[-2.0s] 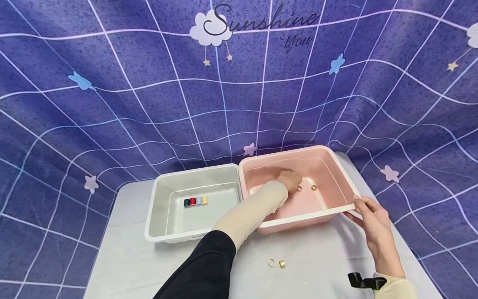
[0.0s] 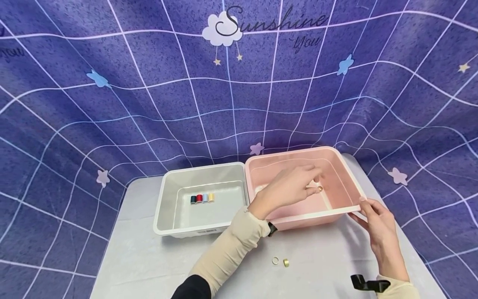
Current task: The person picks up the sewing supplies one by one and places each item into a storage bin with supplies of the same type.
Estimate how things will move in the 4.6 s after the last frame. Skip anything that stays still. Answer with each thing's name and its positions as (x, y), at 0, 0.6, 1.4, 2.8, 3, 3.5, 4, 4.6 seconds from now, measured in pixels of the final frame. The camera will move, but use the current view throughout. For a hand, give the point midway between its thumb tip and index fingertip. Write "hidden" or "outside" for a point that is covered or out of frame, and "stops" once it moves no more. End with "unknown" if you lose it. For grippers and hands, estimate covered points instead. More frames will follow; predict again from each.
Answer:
left hand: (318, 185) (311, 201) (302, 231) (282, 257) (279, 258) (278, 267) (275, 268) (271, 266)

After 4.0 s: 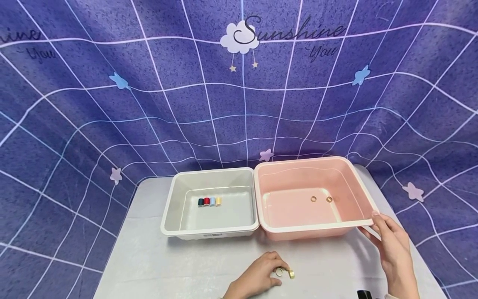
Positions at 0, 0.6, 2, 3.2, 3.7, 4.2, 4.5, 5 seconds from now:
gold ring thimble: (279, 272) (280, 272) (278, 267) (279, 234) (280, 215) (286, 202) (289, 190) (293, 181)
left hand: (281, 278) (277, 275) (274, 268) (276, 237) (278, 218) (283, 204) (286, 192) (290, 181)

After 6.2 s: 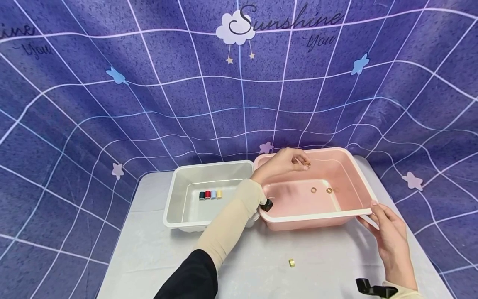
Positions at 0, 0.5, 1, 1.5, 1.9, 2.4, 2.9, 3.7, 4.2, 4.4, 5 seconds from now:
gold ring thimble: (306, 164) (308, 174) (308, 180) (306, 189) hidden hidden hidden (302, 192) stops
left hand: (304, 167) (304, 176) (304, 181) (299, 189) (294, 193) stops

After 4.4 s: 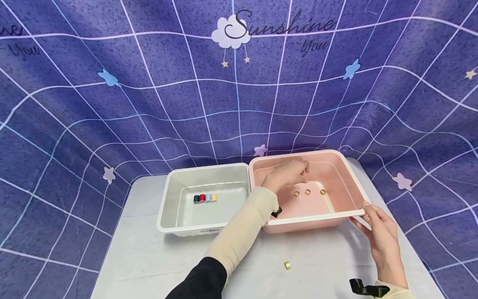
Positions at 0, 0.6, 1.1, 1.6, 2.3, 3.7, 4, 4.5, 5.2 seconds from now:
left hand: (302, 176) (299, 173) (298, 171) (297, 193) (288, 260) (283, 267) stops

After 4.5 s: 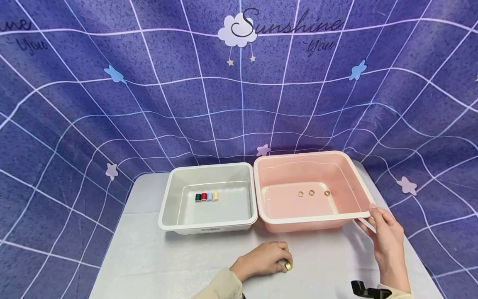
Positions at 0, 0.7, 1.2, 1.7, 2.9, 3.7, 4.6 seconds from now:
gold ring thimble: (288, 266) (288, 264) (287, 266) (293, 266) (307, 237) (303, 195) (306, 179)
left hand: (284, 271) (285, 270) (284, 272) (289, 271) (301, 240) (298, 197) (301, 180)

